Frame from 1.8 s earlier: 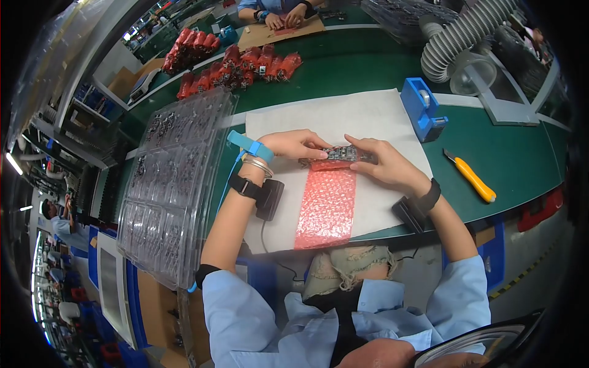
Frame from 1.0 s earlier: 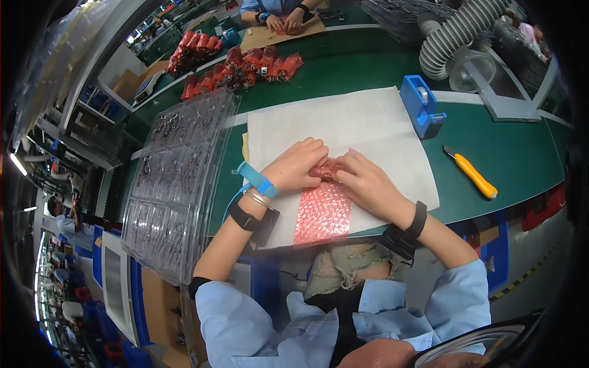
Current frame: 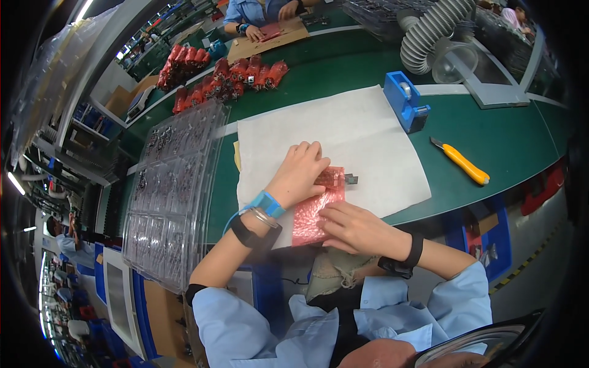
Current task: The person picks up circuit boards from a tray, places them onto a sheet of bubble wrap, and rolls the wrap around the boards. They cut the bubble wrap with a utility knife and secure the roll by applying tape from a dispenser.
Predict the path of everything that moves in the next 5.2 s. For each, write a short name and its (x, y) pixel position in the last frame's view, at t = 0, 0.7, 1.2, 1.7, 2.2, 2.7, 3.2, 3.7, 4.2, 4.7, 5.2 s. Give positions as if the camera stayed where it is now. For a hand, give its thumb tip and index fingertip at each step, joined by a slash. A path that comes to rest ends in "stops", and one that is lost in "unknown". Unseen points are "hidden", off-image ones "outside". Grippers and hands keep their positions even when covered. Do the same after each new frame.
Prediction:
red bubble-wrapped roll of circuit boards: (325, 178) (301, 131) (302, 134) (305, 135) (303, 137) (306, 136) (306, 133) (305, 134) (306, 134) (295, 137) (271, 113)
pink bubble wrap strip: (314, 218) (310, 190) (314, 192) (316, 193) (316, 193) (316, 193) (316, 193) (316, 193) (310, 200) (311, 204) (313, 199)
yellow utility knife: (462, 162) (462, 162) (462, 162) (462, 162) (410, 148) (315, 153) (376, 138) (468, 165) stops
left hand: (322, 186)/(325, 162) (305, 139)/(293, 126) (308, 159)/(294, 137) (305, 178)/(299, 141) (304, 182)/(298, 144) (306, 183)/(301, 141) (304, 184)/(300, 138) (307, 180)/(301, 139) (304, 146)/(301, 133) (303, 150)/(302, 131) (273, 123)/(267, 105)
right hand: (328, 242)/(324, 223) (320, 230)/(309, 204) (328, 254)/(310, 234) (456, 165)/(458, 145) (410, 155)/(414, 144) (320, 154)/(325, 143) (378, 140)/(381, 129) (470, 173)/(473, 156) (307, 210)/(300, 185) (310, 218)/(301, 194) (312, 214)/(304, 191)

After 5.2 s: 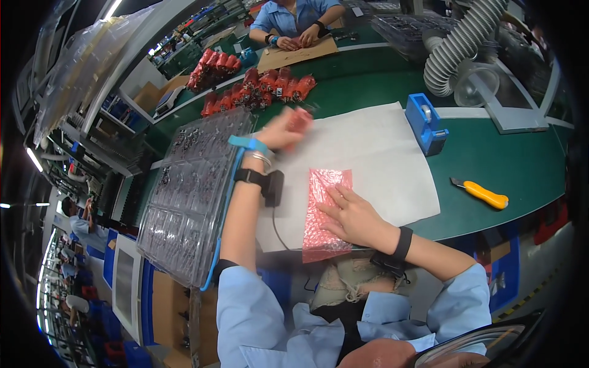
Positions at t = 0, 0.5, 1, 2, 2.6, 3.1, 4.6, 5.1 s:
red bubble-wrapped roll of circuit boards: (295, 127) (268, 113) (324, 122) (337, 119) (336, 121) (338, 120) (330, 122) (321, 118)
pink bubble wrap strip: (328, 213) (326, 196) (337, 178) (328, 177) stops
piece of clear tape: hidden hidden hidden hidden hidden hidden (347, 145) (325, 114)
left hand: (296, 137)/(292, 118) (281, 102)/(277, 102) (312, 102)/(327, 105) (341, 108)/(342, 106) (342, 110)/(342, 105) (345, 110)/(345, 107) (330, 109)/(337, 108) (309, 106)/(329, 103)
right hand: (325, 228)/(320, 206) (328, 189)/(325, 166) (330, 139)/(330, 126) (444, 124)/(453, 130) (444, 127)/(448, 132) (457, 135)/(454, 138) (359, 142)/(363, 140) (335, 106)/(334, 109)

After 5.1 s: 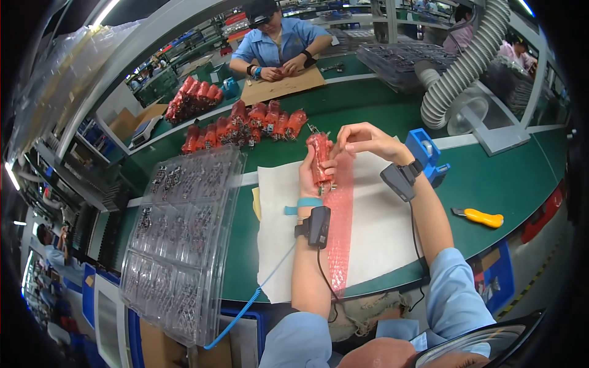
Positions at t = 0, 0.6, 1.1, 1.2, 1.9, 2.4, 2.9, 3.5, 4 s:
piece of clear tape: (331, 155) (323, 164) (320, 161) (318, 160) (330, 165) (329, 160) stops
left hand: (308, 144)/(329, 141) (300, 145)/(322, 144) (304, 144)/(325, 146) (303, 144)/(324, 146) (308, 145)/(328, 149) (312, 145)/(328, 148) (313, 143)/(324, 143) (314, 143)/(325, 143) (324, 145)/(327, 141)
right hand: (342, 146)/(340, 149) (329, 165)/(327, 163) (325, 164)/(324, 162) (322, 162)/(321, 160) (327, 163)/(335, 155) (329, 159)/(335, 157) (339, 152)/(338, 158) (340, 156)/(338, 162) (332, 160)/(332, 163)

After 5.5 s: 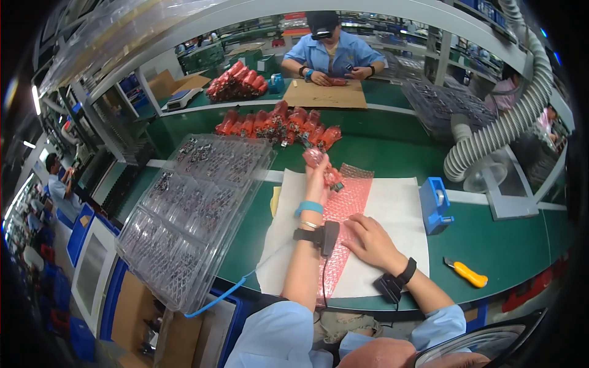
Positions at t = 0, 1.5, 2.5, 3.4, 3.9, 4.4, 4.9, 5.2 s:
red bubble-wrapped roll of circuit boards: (322, 168) (328, 138) stops
pink bubble wrap strip: (343, 230) (343, 230) (343, 230) (366, 256) (368, 248) stops
bunch of dark circuit boards with wires: hidden hidden hidden hidden (198, 152) (228, 140) (323, 209) (323, 209)
left hand: (323, 154)/(322, 156) (177, 123)/(177, 130) (163, 185)/(154, 180) (296, 195)/(286, 196) (204, 160)/(192, 158) (233, 147)/(227, 149) (277, 165)/(270, 163) (190, 147)/(186, 148)
right hand: (347, 241)/(348, 223) (347, 248)/(347, 226) (347, 244)/(347, 223) (379, 278)/(372, 267) (381, 281)/(375, 266) (381, 281)/(375, 266) stops

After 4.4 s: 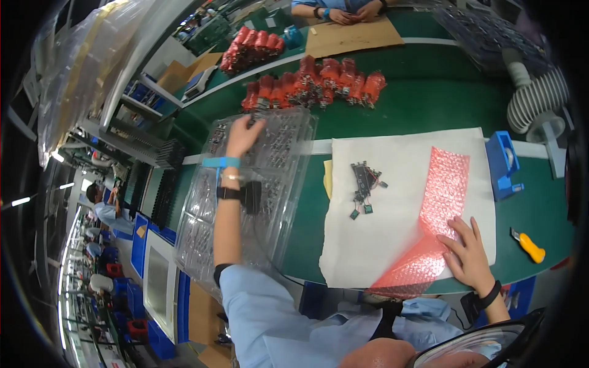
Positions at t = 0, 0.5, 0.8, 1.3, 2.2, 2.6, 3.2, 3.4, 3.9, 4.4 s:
pink bubble wrap strip: (435, 226) (435, 226) (435, 226) (435, 226) (435, 226) (435, 226) (423, 229) (422, 241) (435, 257) (428, 247)
bunch of dark circuit boards with wires: (251, 121) (382, 182) stops
narrow black circuit board: hidden hidden hidden (216, 138) (265, 135) (254, 118) (366, 238) (378, 274) (440, 308) (415, 216)
left hand: (260, 123)/(255, 127) (317, 135)/(308, 132) (216, 132)/(212, 134) (219, 141)/(206, 145) (263, 144)/(261, 145) (250, 128)/(250, 124) (358, 251)/(356, 243) (360, 289)/(371, 284) (424, 315)/(430, 312) (405, 235)/(410, 219)
right hand: (448, 258)/(443, 240) (450, 256)/(445, 239) (450, 257)/(447, 241) (448, 260)/(446, 243) (447, 253)/(441, 235) (449, 248)/(444, 231) (417, 246)/(444, 189) (417, 271)/(437, 207) (440, 274)/(440, 236) (430, 250)/(427, 216)

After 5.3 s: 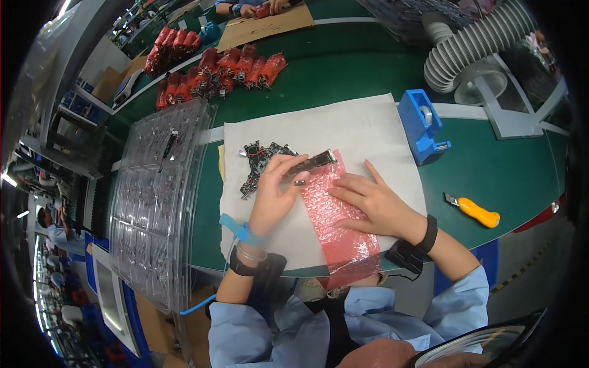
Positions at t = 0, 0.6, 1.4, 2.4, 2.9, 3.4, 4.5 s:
narrow black circuit board: (313, 163) (319, 168) (320, 162) (324, 159) (323, 161) (324, 167) (323, 180)
left hand: (307, 178)/(310, 158) (310, 182)/(313, 163) (308, 163)/(308, 152) (317, 173)/(315, 156) (311, 171)/(312, 159) (312, 169)/(312, 162) (332, 224)/(321, 187)
right hand: (343, 226)/(333, 191) (347, 214)/(337, 190) (339, 164)/(338, 158) (338, 169)/(336, 155) (338, 168)/(336, 154) (337, 169)/(336, 160) (349, 190)/(345, 182)

